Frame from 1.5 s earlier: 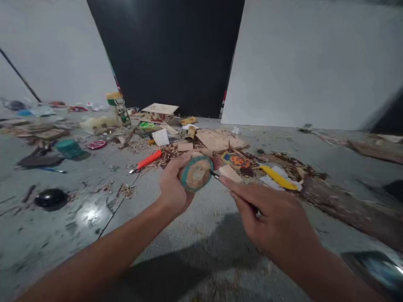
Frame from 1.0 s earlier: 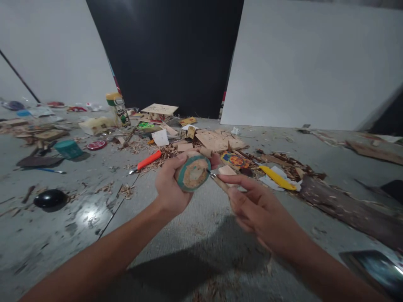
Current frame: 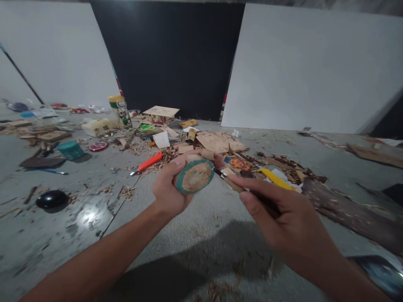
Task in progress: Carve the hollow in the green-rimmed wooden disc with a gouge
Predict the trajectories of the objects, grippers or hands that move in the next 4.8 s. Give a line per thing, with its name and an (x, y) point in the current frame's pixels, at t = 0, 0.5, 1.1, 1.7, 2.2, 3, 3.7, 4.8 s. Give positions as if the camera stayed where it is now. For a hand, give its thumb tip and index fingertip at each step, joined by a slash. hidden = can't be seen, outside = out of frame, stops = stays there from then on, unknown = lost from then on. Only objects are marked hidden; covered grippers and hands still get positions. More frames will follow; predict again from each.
green-rimmed wooden disc: (196, 176) (199, 180) (202, 182) (202, 180) (201, 183) (202, 184) (203, 175) (204, 180)
wooden-handled gouge: (240, 190) (237, 200) (230, 203) (229, 197) (231, 202) (232, 208) (234, 198) (257, 195)
left hand: (186, 159)/(207, 159) (193, 164)/(218, 163) (201, 167)/(219, 164) (193, 166)/(215, 161) (200, 171)/(220, 167) (197, 175)/(221, 168) (190, 156)/(220, 147) (189, 159)/(215, 161)
right hand: (240, 195)/(224, 182) (239, 201)/(217, 188) (227, 206)/(213, 193) (223, 200)/(216, 189) (231, 194)/(222, 195) (229, 201)/(222, 193) (238, 196)/(224, 198) (250, 189)/(250, 207)

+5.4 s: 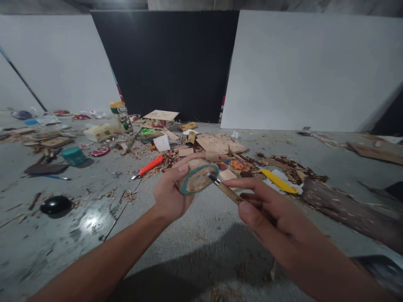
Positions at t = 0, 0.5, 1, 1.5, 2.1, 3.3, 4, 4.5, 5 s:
green-rimmed wooden disc: (199, 178) (204, 178) (204, 180) (199, 174) (203, 180) (203, 177) (203, 174) (203, 176) (197, 170)
wooden-handled gouge: (234, 197) (231, 196) (234, 199) (243, 186) (239, 193) (240, 199) (226, 195) (234, 195) (243, 191)
left hand: (189, 164)/(214, 158) (201, 166)/(218, 159) (198, 167)/(215, 160) (200, 161)/(213, 159) (205, 157)/(219, 169) (206, 158)/(222, 165) (203, 164)/(216, 160) (200, 159)/(217, 160) (188, 152)/(207, 155)
right hand: (237, 202)/(223, 187) (228, 201)/(223, 191) (227, 203)/(217, 194) (239, 181)/(233, 179) (239, 194)/(219, 184) (235, 203)/(215, 187) (223, 196)/(228, 219) (230, 189)/(221, 192) (241, 198)/(222, 179)

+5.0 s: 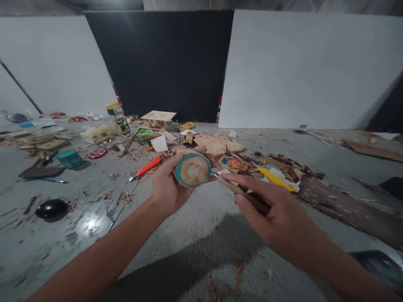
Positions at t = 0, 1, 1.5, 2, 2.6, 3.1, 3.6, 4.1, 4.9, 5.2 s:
wooden-handled gouge: (239, 190) (230, 198) (231, 201) (230, 201) (230, 202) (218, 197) (219, 193) (217, 194) (227, 192) (227, 194)
left hand: (184, 153)/(202, 155) (179, 147)/(199, 148) (177, 153)/(197, 146) (179, 152)/(199, 152) (184, 152)/(198, 154) (196, 164)/(207, 163) (188, 161)/(203, 160) (185, 157)/(203, 156) (178, 151)/(194, 150) (183, 152)/(197, 154)
right hand: (237, 198)/(218, 179) (230, 203)/(218, 184) (237, 209)/(219, 188) (239, 210)/(218, 190) (236, 211)/(218, 189) (218, 202)/(212, 211) (218, 193)/(206, 205) (216, 193)/(203, 202) (232, 197)/(215, 180) (232, 200)/(215, 187)

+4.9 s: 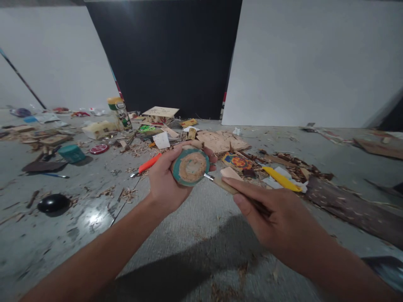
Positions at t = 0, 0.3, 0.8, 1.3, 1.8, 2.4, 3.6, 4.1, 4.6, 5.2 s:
green-rimmed wooden disc: (191, 166) (193, 168) (195, 172) (190, 168) (191, 169) (191, 169) (199, 196) (200, 163) (220, 180) (222, 177)
wooden-handled gouge: (232, 191) (232, 194) (224, 195) (225, 191) (227, 199) (238, 192) (246, 187) (245, 173) (252, 175) (253, 173)
left hand: (181, 147)/(198, 146) (187, 148)/(202, 150) (194, 154)/(208, 155) (186, 149)/(203, 151) (182, 148)/(197, 150) (185, 149)/(201, 151) (190, 204)/(208, 179) (193, 166)/(205, 156) (229, 192)/(226, 166) (224, 182)/(226, 158)
right hand: (238, 196)/(219, 178) (238, 199)/(220, 185) (229, 200)/(214, 191) (224, 194)/(208, 188) (230, 201)/(211, 187) (240, 199)/(220, 184) (248, 189)/(235, 179) (251, 178)/(243, 178) (234, 181)/(236, 181) (240, 174)/(240, 180)

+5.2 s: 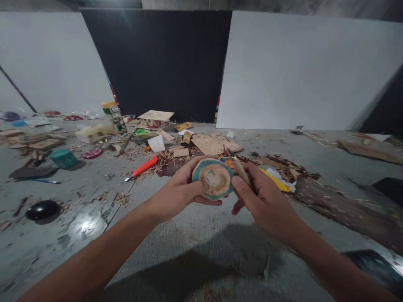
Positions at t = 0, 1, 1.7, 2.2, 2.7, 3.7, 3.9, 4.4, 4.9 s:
green-rimmed wooden disc: (213, 179) (202, 172) (206, 171) (205, 173) (206, 172) (205, 171) (203, 169) (204, 175) (203, 173)
wooden-handled gouge: (242, 174) (229, 188) (222, 191) (222, 190) (229, 193) (235, 190) (236, 190) (234, 190) (228, 188)
left hand: (215, 184)/(218, 161) (210, 175)/(206, 155) (212, 176)/(214, 157) (207, 178)/(209, 159) (208, 175)/(211, 149) (214, 175)/(217, 152) (212, 173)/(216, 149) (210, 179)/(221, 151) (209, 179)/(216, 152)
right hand: (230, 175)/(231, 181) (227, 189)/(228, 204) (218, 191)/(217, 207) (217, 186)/(217, 201) (222, 185)/(219, 201) (228, 190)/(225, 202) (230, 192)/(227, 204) (227, 193)/(230, 209) (223, 192)/(224, 203)

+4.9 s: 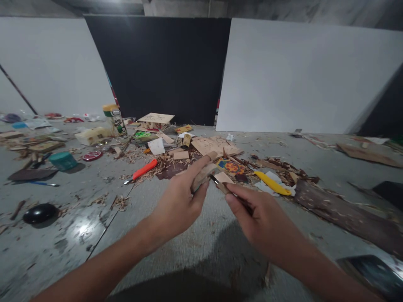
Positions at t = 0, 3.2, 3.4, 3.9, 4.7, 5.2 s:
green-rimmed wooden disc: (203, 177) (187, 162) (185, 163) (196, 174) (193, 173) (189, 166)
wooden-handled gouge: (228, 192) (183, 232) (220, 187) (224, 179) (230, 180) (231, 177)
left hand: (209, 183)/(216, 156) (186, 155)/(188, 149) (183, 153)/(186, 146) (199, 168)/(204, 153) (205, 173)/(200, 160) (202, 168)/(204, 166)
right hand: (223, 196)/(224, 207) (177, 265)/(171, 258) (220, 186)/(214, 183) (221, 180)/(210, 175) (226, 178)/(215, 173) (230, 176)/(219, 170)

